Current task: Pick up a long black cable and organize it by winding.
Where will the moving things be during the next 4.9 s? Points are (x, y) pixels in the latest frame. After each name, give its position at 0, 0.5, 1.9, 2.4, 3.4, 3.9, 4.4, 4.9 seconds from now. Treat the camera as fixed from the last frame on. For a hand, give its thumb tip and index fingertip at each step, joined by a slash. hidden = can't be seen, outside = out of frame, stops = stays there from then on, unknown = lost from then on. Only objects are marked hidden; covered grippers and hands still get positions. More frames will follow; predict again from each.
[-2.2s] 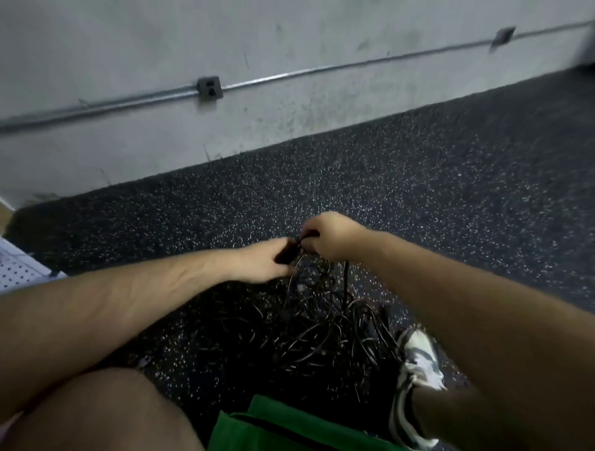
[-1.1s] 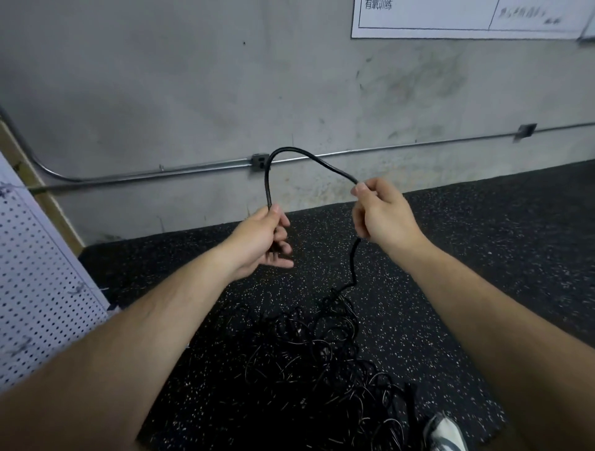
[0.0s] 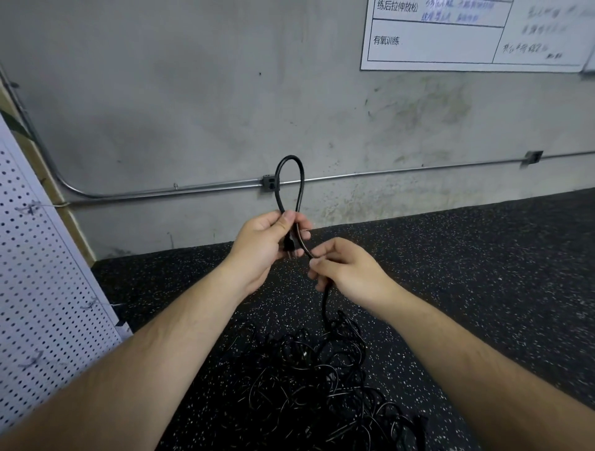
long black cable: (297, 209) (256, 246) (302, 197) (317, 232) (306, 245) (297, 236) (226, 215) (278, 253)
left hand: (290, 216)/(303, 221) (255, 212)/(253, 214) (274, 213)/(275, 231) (295, 240)/(310, 253) (302, 222)/(306, 234) (303, 231)/(310, 226) (228, 194)/(230, 187) (273, 219)/(287, 230)
right hand: (313, 261)/(313, 257) (321, 283)/(321, 293) (340, 229)/(326, 237) (343, 219)/(328, 209) (320, 225)/(306, 226) (317, 225)/(313, 216) (311, 296)/(318, 310) (303, 228)/(294, 225)

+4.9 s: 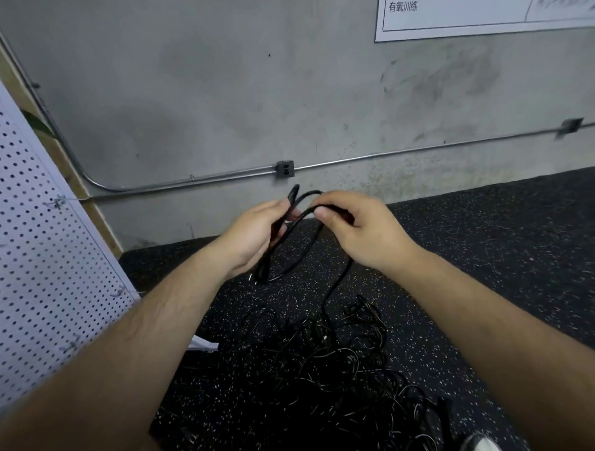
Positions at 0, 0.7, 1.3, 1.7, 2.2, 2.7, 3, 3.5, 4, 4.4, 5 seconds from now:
long black cable: (293, 237) (324, 243) (294, 212) (251, 205) (287, 253) (258, 199) (266, 207) (299, 241) (316, 252) (330, 260) (347, 232)
left hand: (287, 202)/(302, 213) (312, 212)/(314, 225) (275, 179)/(277, 188) (241, 182)/(249, 191) (295, 217)/(298, 236) (223, 162)/(239, 173) (242, 175)/(264, 189) (283, 179)/(295, 214) (307, 197)/(316, 224) (328, 221)/(331, 214) (364, 252)/(350, 209)
right hand: (318, 210)/(308, 207) (346, 182)/(334, 210) (316, 244)/(289, 276) (293, 286)/(295, 288) (292, 238)/(324, 236) (314, 281)/(307, 298) (338, 225)/(324, 233) (330, 212)/(319, 219) (341, 190)/(329, 218) (337, 185)/(325, 206) (345, 184)/(343, 200)

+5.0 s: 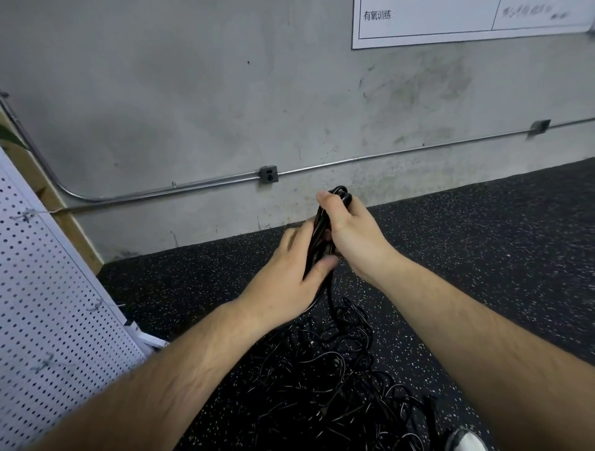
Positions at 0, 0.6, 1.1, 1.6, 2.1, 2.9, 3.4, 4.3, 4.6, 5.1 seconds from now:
long black cable: (321, 237) (319, 238) (302, 251) (252, 207) (241, 219) (253, 214) (254, 232) (291, 259) (298, 254) (280, 228)
left hand: (337, 256)/(324, 214) (331, 253)/(323, 218) (303, 223)/(311, 239) (237, 184)/(245, 196) (248, 201)/(256, 213) (232, 173)/(243, 189) (246, 203)/(256, 215) (285, 208)/(291, 224) (295, 216)/(294, 228) (264, 187)/(271, 190)
right hand: (317, 190)/(317, 206) (298, 195)/(319, 220) (318, 180)/(301, 207) (291, 313)/(286, 322) (287, 262)/(278, 260) (312, 261)/(308, 273) (339, 220)/(330, 222) (310, 196)/(298, 217) (313, 189)/(305, 205) (310, 205)/(273, 240)

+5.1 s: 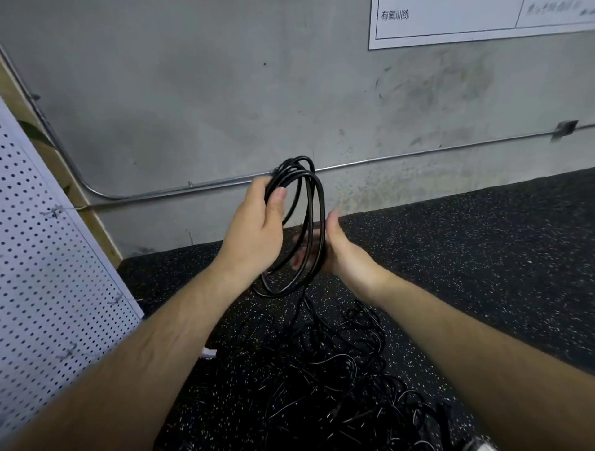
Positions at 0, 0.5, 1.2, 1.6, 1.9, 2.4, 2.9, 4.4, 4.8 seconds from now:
long black cable: (296, 228) (245, 214) (228, 216) (246, 225) (264, 220) (280, 222) (297, 250) (272, 221) (261, 233)
left hand: (281, 187)/(287, 191) (217, 176)/(223, 180) (200, 185)/(199, 186) (223, 191)/(223, 194) (244, 199)/(240, 192) (266, 200)/(259, 192) (305, 239)/(306, 236) (260, 185)/(258, 198) (257, 188)/(260, 205)
right hand: (326, 206)/(287, 240) (297, 288)/(296, 293) (342, 228)/(350, 241) (344, 232)/(343, 241) (318, 240)/(320, 257) (293, 262)/(304, 302) (303, 264)/(308, 277) (312, 285)/(294, 275) (338, 237)/(331, 247)

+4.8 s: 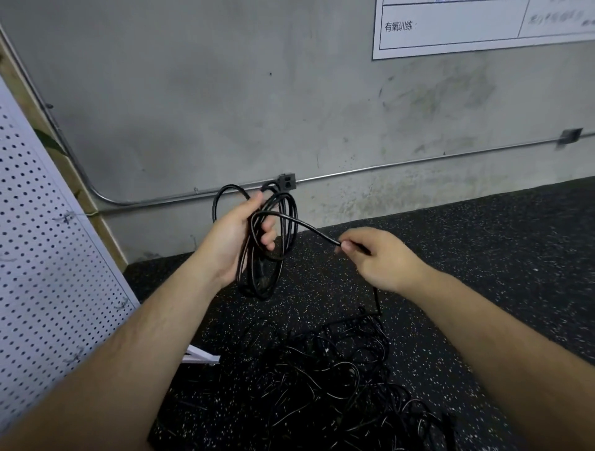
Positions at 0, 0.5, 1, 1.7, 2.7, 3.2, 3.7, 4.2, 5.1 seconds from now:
long black cable: (268, 240) (294, 270) (311, 293) (315, 247) (323, 237) (320, 233) (314, 266) (303, 277) (278, 240)
left hand: (265, 195)/(268, 213) (294, 223)/(294, 245) (324, 259)/(303, 259) (309, 210)/(319, 216) (285, 230)/(291, 227) (278, 232)/(279, 216) (325, 225)/(321, 232) (303, 241)/(305, 249) (255, 197)/(265, 206)
right hand: (343, 244)/(337, 254) (352, 234)/(339, 233) (315, 262)/(303, 216) (335, 212)/(334, 213) (354, 220)/(348, 214) (362, 225)/(356, 210) (349, 235)/(336, 226) (317, 248)/(327, 236) (315, 277)/(314, 282)

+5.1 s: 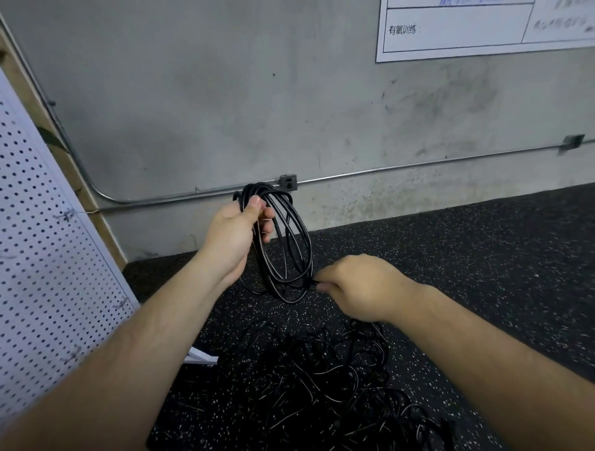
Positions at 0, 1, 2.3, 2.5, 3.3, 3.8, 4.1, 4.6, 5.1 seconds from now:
long black cable: (279, 242) (273, 240) (303, 249) (297, 235) (286, 243) (309, 258) (286, 243) (293, 261) (312, 273)
left hand: (257, 198)/(267, 207) (265, 206)/(274, 212) (288, 214)/(303, 212) (272, 199)/(285, 196) (292, 222)/(300, 228) (301, 207)/(304, 216) (266, 193)/(264, 200) (294, 221)/(304, 225) (314, 242)/(309, 249)
right hand: (316, 280)/(315, 284) (317, 263)/(312, 263) (329, 234)/(333, 253) (324, 245)/(327, 256) (291, 276)/(302, 276) (333, 235)/(355, 243) (377, 236)/(369, 250) (366, 225)/(355, 224) (369, 219)/(358, 216)

